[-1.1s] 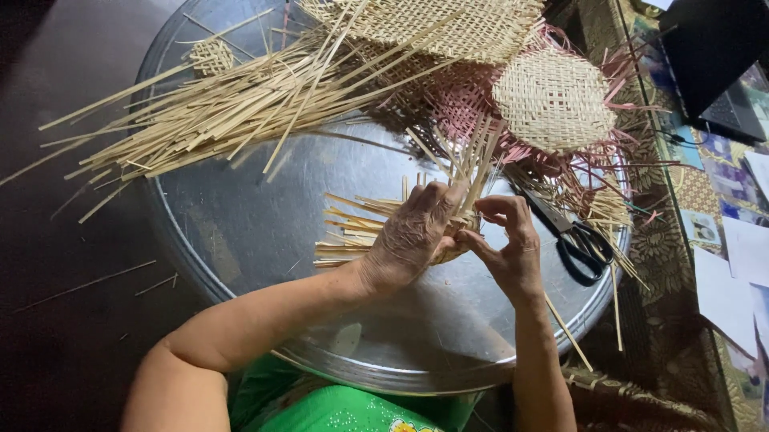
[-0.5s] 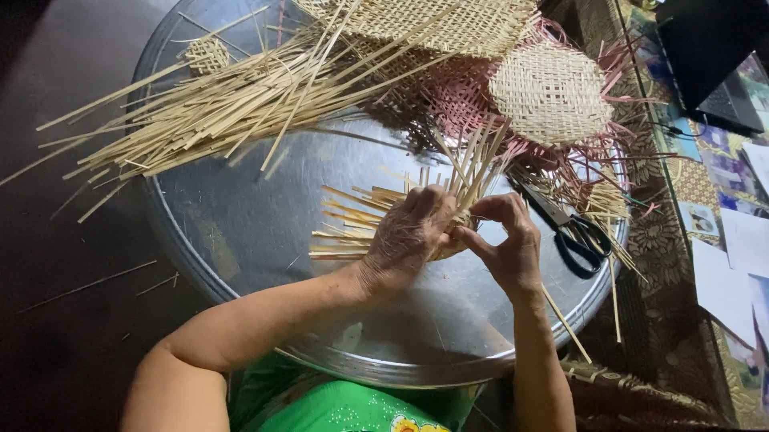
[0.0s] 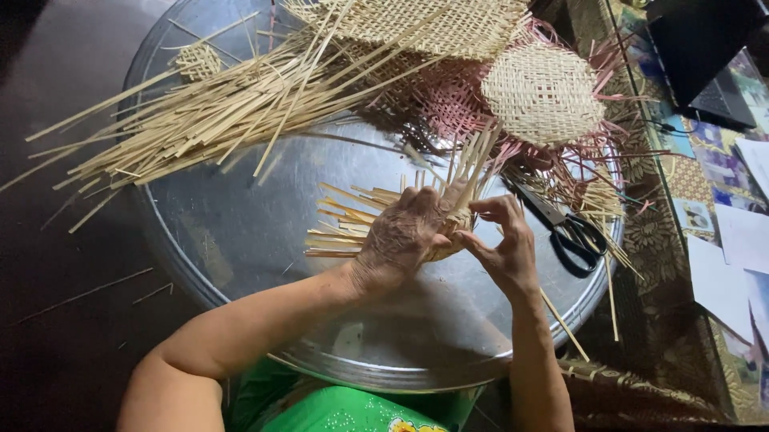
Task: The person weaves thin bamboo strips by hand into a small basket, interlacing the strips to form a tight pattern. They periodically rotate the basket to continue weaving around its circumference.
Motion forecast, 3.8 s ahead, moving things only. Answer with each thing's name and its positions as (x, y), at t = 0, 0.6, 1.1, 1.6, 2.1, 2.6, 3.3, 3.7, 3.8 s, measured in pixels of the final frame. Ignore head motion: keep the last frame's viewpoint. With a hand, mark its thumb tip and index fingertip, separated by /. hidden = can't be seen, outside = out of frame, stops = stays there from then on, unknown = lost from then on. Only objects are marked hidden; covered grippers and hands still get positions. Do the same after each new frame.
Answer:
small unfinished bamboo basket: (451, 230) (446, 235) (444, 230) (443, 233) (430, 224) (376, 256) (367, 264) (373, 265) (370, 272)
left hand: (453, 240)/(458, 193) (449, 245)/(457, 196) (441, 243)/(441, 210) (441, 235)/(441, 213) (425, 234)/(436, 210) (327, 312)/(323, 298) (316, 287)/(319, 259) (322, 298)/(328, 287) (332, 295)/(332, 290)
right hand: (455, 233)/(472, 204) (467, 224)/(489, 190) (464, 207)/(452, 205) (467, 212)/(441, 195) (509, 217)/(498, 188) (434, 313)/(432, 294) (482, 257)/(474, 253) (405, 230)/(397, 235) (399, 240)/(400, 250)

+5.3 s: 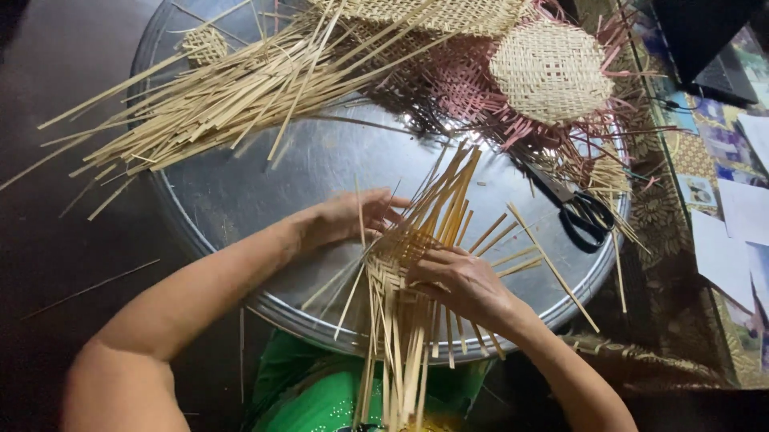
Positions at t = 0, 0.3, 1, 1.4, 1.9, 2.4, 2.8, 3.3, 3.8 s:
small unfinished bamboo basket: (399, 264) (416, 272) (426, 278) (422, 281) (413, 294) (405, 300) (416, 300) (414, 283) (420, 291)
left hand: (391, 188)/(415, 205) (423, 223)/(431, 229) (428, 234)/(423, 237) (424, 230)/(435, 226) (411, 246)/(419, 237) (391, 250)/(419, 247) (406, 237)/(417, 228) (385, 201)/(390, 191) (339, 229)/(356, 224)
right hand: (415, 286)/(421, 282) (452, 242)/(453, 234) (429, 233)/(444, 226) (431, 242)/(443, 237) (424, 249)/(434, 255) (423, 253)/(440, 261) (447, 255)/(453, 223) (520, 291)/(505, 284) (523, 282)/(505, 272)

